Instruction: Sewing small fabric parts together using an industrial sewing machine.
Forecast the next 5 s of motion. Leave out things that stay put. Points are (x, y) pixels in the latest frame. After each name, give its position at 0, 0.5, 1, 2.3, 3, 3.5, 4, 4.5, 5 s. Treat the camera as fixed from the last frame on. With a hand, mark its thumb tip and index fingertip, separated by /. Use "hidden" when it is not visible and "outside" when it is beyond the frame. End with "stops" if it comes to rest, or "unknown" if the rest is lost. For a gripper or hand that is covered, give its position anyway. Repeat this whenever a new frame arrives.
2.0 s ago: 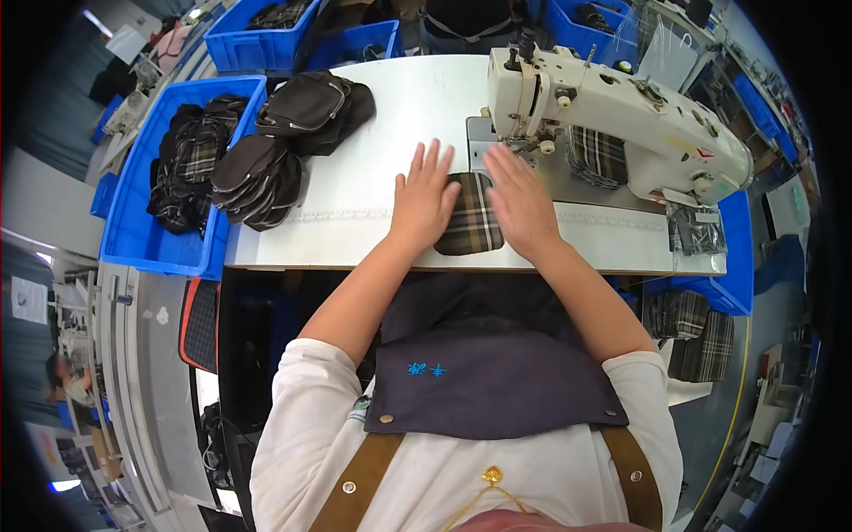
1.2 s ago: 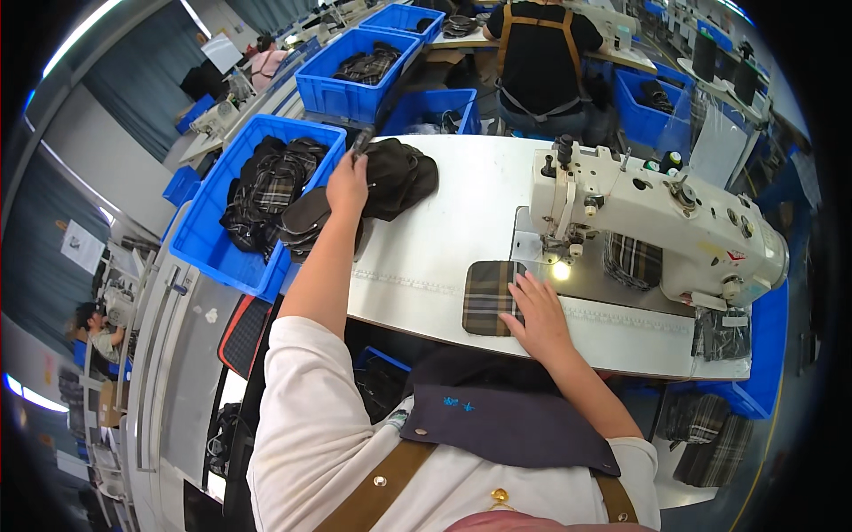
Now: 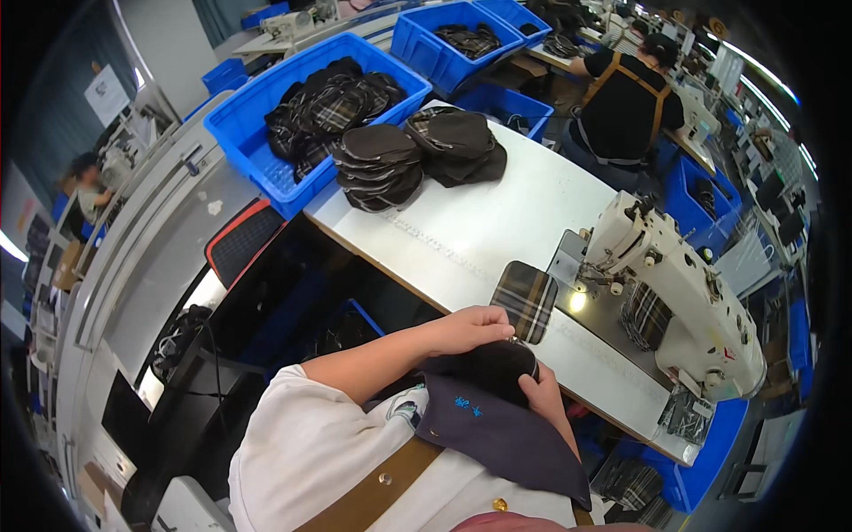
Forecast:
dark brown zippered pouch piece: (493, 366) (485, 360) (491, 361) (522, 266) (519, 292) (521, 291) (520, 297) (522, 298) (526, 291)
left hand: (512, 330)/(501, 341) (503, 326)/(520, 300) (514, 324)/(499, 330) (540, 252)/(534, 255) (549, 280)/(553, 267) (550, 274)/(554, 266) (552, 273)/(560, 262) (565, 272)/(558, 256) (556, 271)/(566, 259)
right hand: (518, 369)/(510, 360) (510, 354)/(507, 354) (501, 332)/(498, 330) (530, 332)/(542, 300) (542, 334)/(545, 329) (547, 329)/(549, 324) (544, 339)/(547, 324) (544, 343)/(545, 332) (546, 331)/(551, 325)

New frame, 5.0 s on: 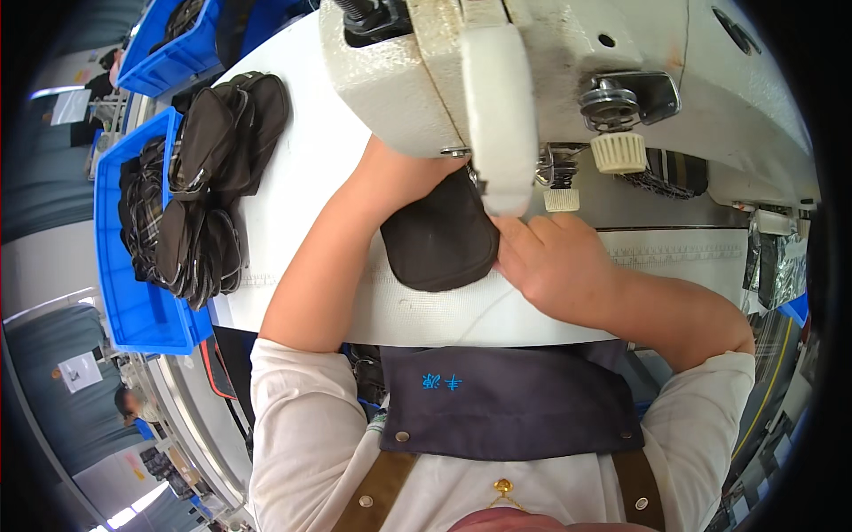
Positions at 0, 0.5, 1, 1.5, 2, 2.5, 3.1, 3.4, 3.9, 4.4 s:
dark brown zippered pouch piece: (439, 229) (438, 197) (437, 180) (428, 170) (424, 153) (424, 152) (418, 140) (418, 139) (410, 128) (418, 124)
left hand: (465, 153)/(468, 121) (459, 112)/(469, 84) (473, 236)/(489, 187) (480, 221)/(483, 191) (477, 204)/(476, 173) (479, 205)/(484, 169) (468, 194)/(473, 170) (462, 195)/(455, 166) (465, 156)/(448, 155) (474, 162)/(464, 149)
right hand: (511, 259)/(514, 244) (503, 231)/(512, 214) (515, 235)/(508, 209) (516, 242)/(511, 222) (510, 232)/(503, 203) (508, 229)/(500, 200) (505, 228)/(496, 191) (503, 225)/(497, 186) (503, 168)/(496, 164) (509, 165)/(511, 166)

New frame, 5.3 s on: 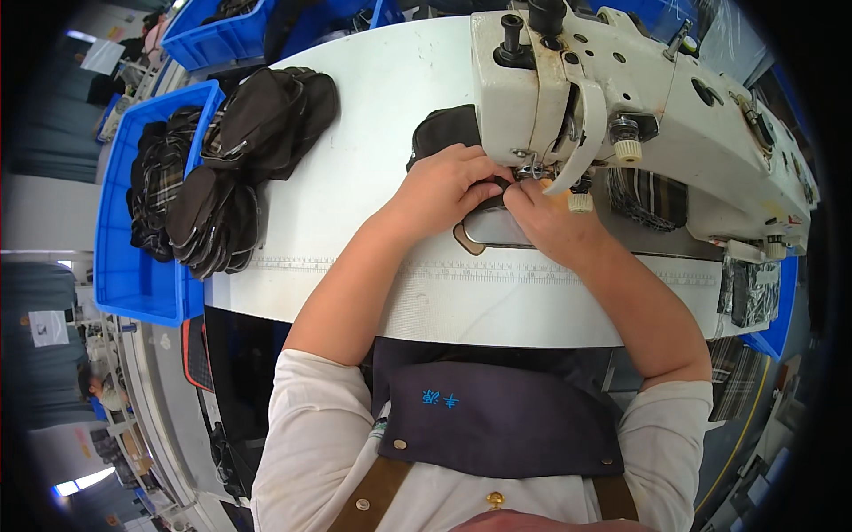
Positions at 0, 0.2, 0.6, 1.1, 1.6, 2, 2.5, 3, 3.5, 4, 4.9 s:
dark brown zippered pouch piece: (455, 149) (456, 149) (454, 161) (453, 163) (447, 153) (448, 153) (450, 151) (444, 151) (443, 159) (445, 171) (453, 188)
left hand: (496, 191)/(505, 178) (496, 189)/(499, 178) (489, 196)/(497, 185) (481, 197)/(496, 187) (483, 192)/(497, 181) (487, 191)/(500, 180) (480, 193)/(500, 182) (488, 184)/(501, 174) (489, 187)/(494, 175) (492, 192)/(491, 176) (499, 210)/(502, 188)
right hand: (523, 200)/(510, 190) (530, 203)/(519, 186) (503, 237)/(515, 214) (502, 237)/(516, 222) (506, 233)/(519, 212) (499, 242)/(511, 210) (498, 243)/(502, 203) (500, 237)/(509, 200) (507, 228)/(511, 199) (528, 234)/(514, 206) (533, 210)/(523, 196)

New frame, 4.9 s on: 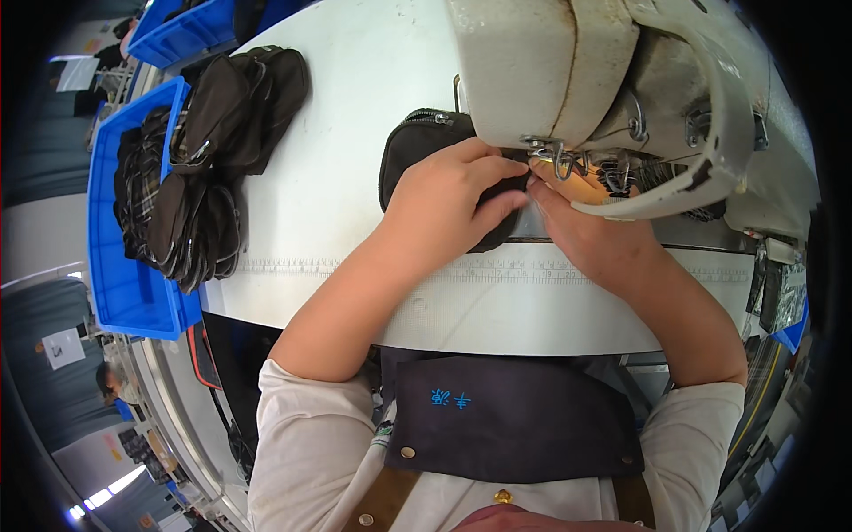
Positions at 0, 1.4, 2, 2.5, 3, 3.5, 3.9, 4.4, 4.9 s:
dark brown zippered pouch piece: (450, 170) (483, 201) (437, 181) (449, 174) (449, 162) (448, 156) (447, 143) (442, 143) (440, 135)
left hand: (507, 194)/(511, 167) (475, 226)/(496, 199) (480, 243)/(522, 205) (500, 228)/(517, 200) (499, 210)/(516, 182) (498, 214)/(512, 190) (488, 199)/(510, 171) (491, 171)/(502, 160) (509, 187)/(510, 148)
right hand: (549, 193)/(537, 177) (539, 251)/(523, 229) (546, 252)/(536, 236) (562, 246)/(540, 218) (560, 230)/(538, 201) (558, 240)/(531, 211) (552, 223)/(528, 192) (544, 217)/(524, 193) (530, 179)/(523, 166)

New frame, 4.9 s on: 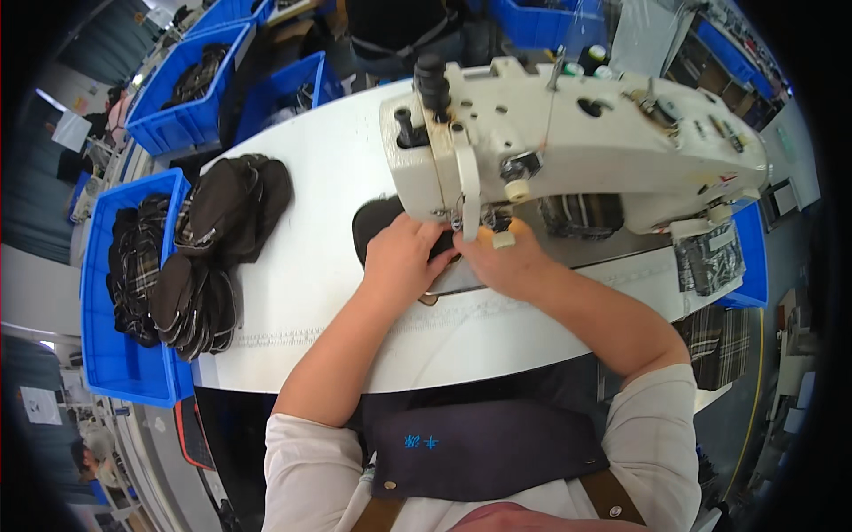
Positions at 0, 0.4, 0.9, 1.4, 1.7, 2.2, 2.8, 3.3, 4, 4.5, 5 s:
left hand: (448, 257)/(444, 228) (443, 240)/(443, 229) (438, 245)/(449, 233) (434, 242)/(443, 231) (433, 251)/(443, 243) (431, 252)/(441, 241) (441, 255)/(448, 246) (435, 246)/(440, 237) (435, 244)/(443, 234) (437, 237)/(441, 230) (435, 272)/(436, 243)
right hand: (464, 249)/(458, 241) (463, 245)/(461, 239) (479, 243)/(468, 236) (478, 268)/(471, 258) (476, 291)/(467, 275) (477, 281)/(455, 263) (482, 288)/(456, 265) (483, 277)/(454, 254) (479, 272)/(454, 250) stops

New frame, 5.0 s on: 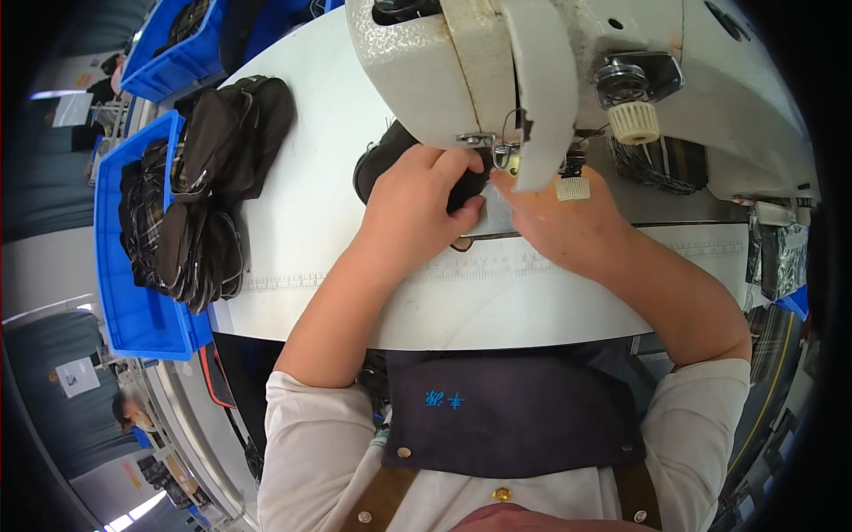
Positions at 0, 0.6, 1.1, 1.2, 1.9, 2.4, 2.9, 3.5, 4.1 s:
dark brown zippered pouch piece: (413, 165) (409, 170) (412, 165) (411, 161) (412, 162) (421, 168) (424, 177) (440, 195) (446, 192)
left hand: (471, 205)/(473, 168) (470, 187)/(485, 169) (470, 199)/(491, 173) (472, 203)/(493, 176) (476, 195)/(484, 171) (481, 201)/(487, 168) (470, 222)/(490, 174) (498, 228)/(492, 175) (491, 247)/(493, 185)
right hand: (524, 205)/(495, 170) (520, 210)/(489, 187) (525, 210)/(498, 186) (523, 210)/(500, 184) (528, 214)/(503, 185) (536, 206)/(513, 184) (533, 226)/(514, 212) (537, 222)/(522, 212) (541, 222)/(525, 213)

